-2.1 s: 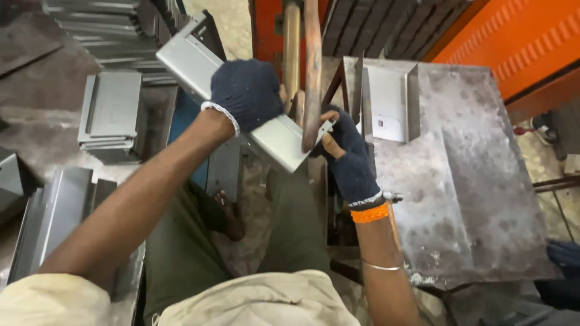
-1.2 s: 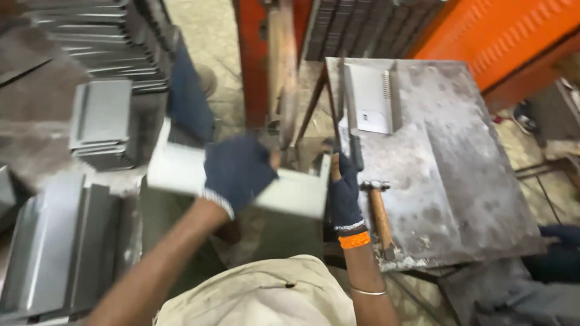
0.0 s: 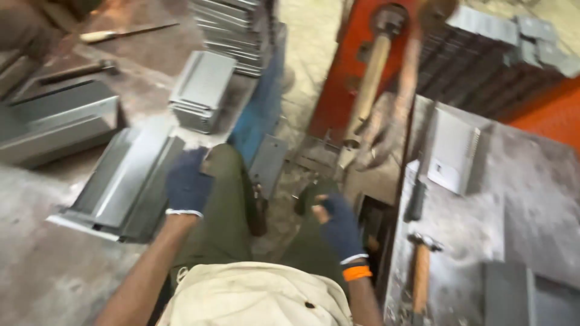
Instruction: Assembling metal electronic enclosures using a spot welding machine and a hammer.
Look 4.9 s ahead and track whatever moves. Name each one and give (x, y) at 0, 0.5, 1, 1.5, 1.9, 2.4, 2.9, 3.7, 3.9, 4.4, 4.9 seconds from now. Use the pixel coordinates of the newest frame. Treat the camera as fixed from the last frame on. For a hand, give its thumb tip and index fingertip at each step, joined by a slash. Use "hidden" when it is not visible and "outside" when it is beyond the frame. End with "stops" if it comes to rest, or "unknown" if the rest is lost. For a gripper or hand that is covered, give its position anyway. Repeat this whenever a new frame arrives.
grey metal enclosure body: (127, 177) (114, 162) (232, 110) (306, 154) (367, 166) (468, 184) (415, 185) (425, 163) (439, 152) (435, 134) (436, 142)
vented metal end panel: (204, 80) (204, 80) (204, 80) (231, 77) (184, 112) (282, 152) (330, 183) (340, 169) (354, 148) (355, 134) (356, 139)
left hand: (211, 161)/(207, 152) (128, 180)/(86, 146) (163, 87)/(139, 60) (240, 92)/(238, 89) (190, 119)/(212, 110) (287, 159)/(310, 161) (322, 174)/(340, 190) (359, 226)/(332, 153) (361, 209)/(343, 133) (362, 188)/(347, 117) (363, 194)/(348, 123)
right hand: (317, 208)/(322, 200) (208, 187)/(211, 170) (239, 154)/(267, 132) (301, 199)/(333, 182) unknown

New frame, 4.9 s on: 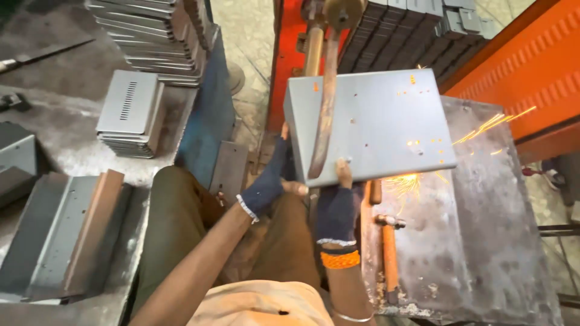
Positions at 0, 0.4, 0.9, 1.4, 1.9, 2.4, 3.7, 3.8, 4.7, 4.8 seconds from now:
grey metal enclosure body: (370, 127) (364, 140) (367, 134) (370, 127) (368, 118) (366, 109) (305, 102) (299, 99) (316, 172) (326, 169)
vented metal end panel: (294, 136) (303, 189) (335, 198) (337, 196) (339, 188) (354, 183) (282, 172) (274, 169) (314, 191) (314, 188)
left hand: (308, 193)/(284, 120) (279, 154)/(268, 117) (290, 156)/(302, 143) (291, 161)/(301, 149) (295, 158)/(303, 146) (314, 175)/(308, 145) (239, 157)/(234, 128) (236, 154)/(231, 125) (304, 145)/(289, 118) (305, 149)/(294, 115)
right hand: (341, 163)/(351, 148) (366, 187)/(367, 169) (394, 174)/(384, 164) (398, 171)/(392, 156) (400, 162)/(389, 150) (406, 141)/(391, 135) (342, 137)/(328, 124) (336, 138)/(330, 124) (338, 135)/(342, 140) (336, 129)/(342, 145)

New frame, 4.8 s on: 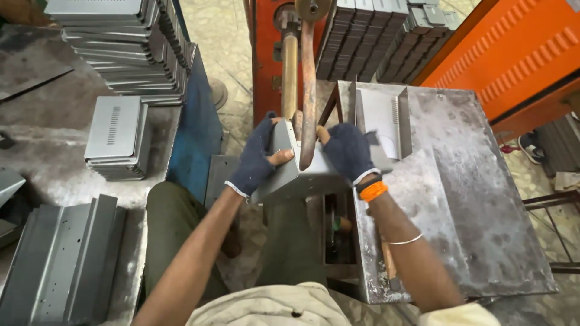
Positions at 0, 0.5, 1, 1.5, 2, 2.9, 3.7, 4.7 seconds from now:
grey metal enclosure body: (313, 168) (352, 147) (355, 148) (355, 153) (350, 142) (310, 220) (235, 134) (243, 142)
vented metal end panel: (304, 187) (283, 162) (285, 165) (285, 173) (283, 161) (265, 220) hidden hidden
left hand: (291, 150)/(277, 120) (295, 172)/(281, 134) (294, 176)/(288, 134) (293, 187)/(285, 148) (292, 165)/(286, 124) (221, 196)/(244, 183) (275, 128)/(260, 134) (275, 138)/(268, 135)
right hand: (318, 129)/(325, 144) (322, 120)/(334, 138) (321, 126)/(334, 142) (321, 147)/(330, 154) (318, 125)/(331, 136) (335, 185)/(335, 202) (299, 179)/(312, 138) (308, 181)/(317, 152)

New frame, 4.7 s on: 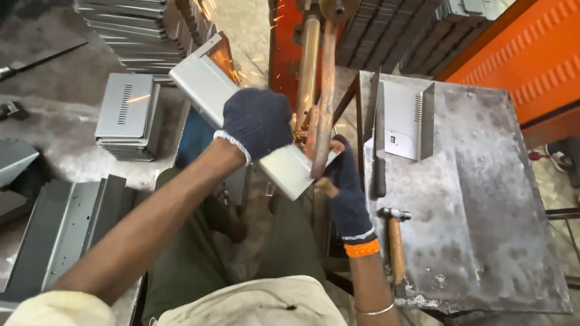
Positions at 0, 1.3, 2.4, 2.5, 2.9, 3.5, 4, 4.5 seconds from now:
grey metal enclosure body: (252, 125) (230, 192) (250, 214) (251, 215) (262, 228) (352, 282) (517, 259) (502, 269)
vented metal end panel: hidden hidden hidden hidden hidden hidden (460, 262) (441, 261)
ball-peen hammer: (396, 246) (387, 232) (372, 264) (374, 253) (384, 230) (388, 237) stops
left hand: (287, 123)/(279, 119) (280, 164)/(257, 178) (295, 179)/(274, 191) (298, 182)/(276, 194) (309, 197)/(284, 212) (421, 277)/(384, 280) (429, 301)/(426, 279) (374, 266)/(371, 256)
right hand: (318, 172)/(331, 141) (376, 209)/(406, 199) (364, 250)/(359, 241) (369, 240)/(372, 234) (373, 225)/(384, 208) (501, 306)/(435, 263) (498, 253)/(496, 255) (407, 193)/(435, 178)

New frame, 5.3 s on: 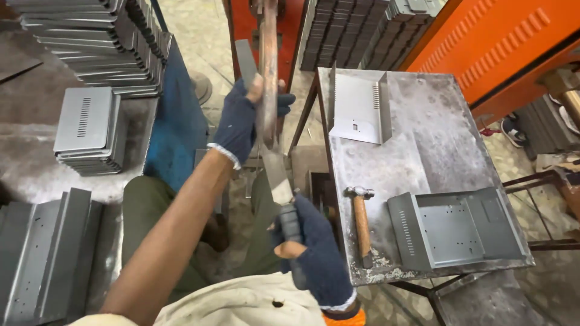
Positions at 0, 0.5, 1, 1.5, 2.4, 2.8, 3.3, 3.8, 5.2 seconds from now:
flat file with black handle: (272, 163) (287, 183) (280, 155) (277, 157) (271, 159) (270, 159) (352, 138) (350, 122) (314, 131)
grey metal enclosure body: (41, 258) (41, 258) (41, 258) (41, 258) (41, 258) (41, 258) (41, 258) (41, 258) (101, 101)
left hand: (255, 77)/(268, 78) (276, 94)/(286, 105) (273, 72)/(284, 73) (268, 63)/(279, 77) (263, 71)/(276, 84) (256, 66)/(267, 77) (232, 138)/(232, 139) (240, 168)/(246, 166) (63, 114)/(24, 103)
right hand: (284, 247)/(287, 200) (279, 247)/(274, 231) (276, 207)/(268, 204) (271, 199)/(264, 200) (270, 203)/(264, 211) (272, 192)/(270, 205) (338, 172)/(344, 167) (348, 152)/(352, 140) (155, 159)/(179, 130)

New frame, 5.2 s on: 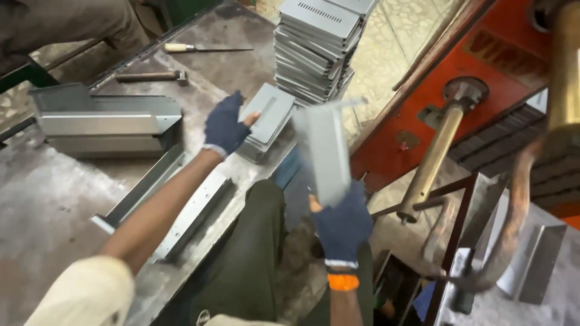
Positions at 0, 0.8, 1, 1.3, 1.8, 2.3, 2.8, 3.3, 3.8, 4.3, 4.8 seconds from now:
grey metal enclosure body: (324, 154) (395, 163) (542, 191) outside (512, 309) (502, 314) (526, 321) (553, 297) (552, 274) (560, 270) (534, 312)
vented metal end panel: (266, 113) (259, 97) (266, 142) (313, 229) (336, 215) (376, 255) (389, 254) (417, 233) (422, 218) (427, 221) (422, 308)
left hand: (257, 114)/(238, 94) (245, 104)/(241, 102) (267, 147)/(280, 152) (316, 223)/(338, 237) (355, 243)/(350, 241) (373, 243)/(384, 258) (396, 302)/(382, 243) (417, 305)/(405, 213) (421, 291)/(411, 204) (423, 285)/(413, 206) (409, 251)/(427, 231)
right hand: (306, 195)/(341, 182) (349, 205)/(390, 195) (455, 274)/(509, 274) outside outside/(471, 303) (426, 320)/(426, 303) (444, 319)/(448, 304) (472, 292)/(484, 280) (472, 279)/(473, 265) (477, 280)/(492, 267) outside/(494, 303)

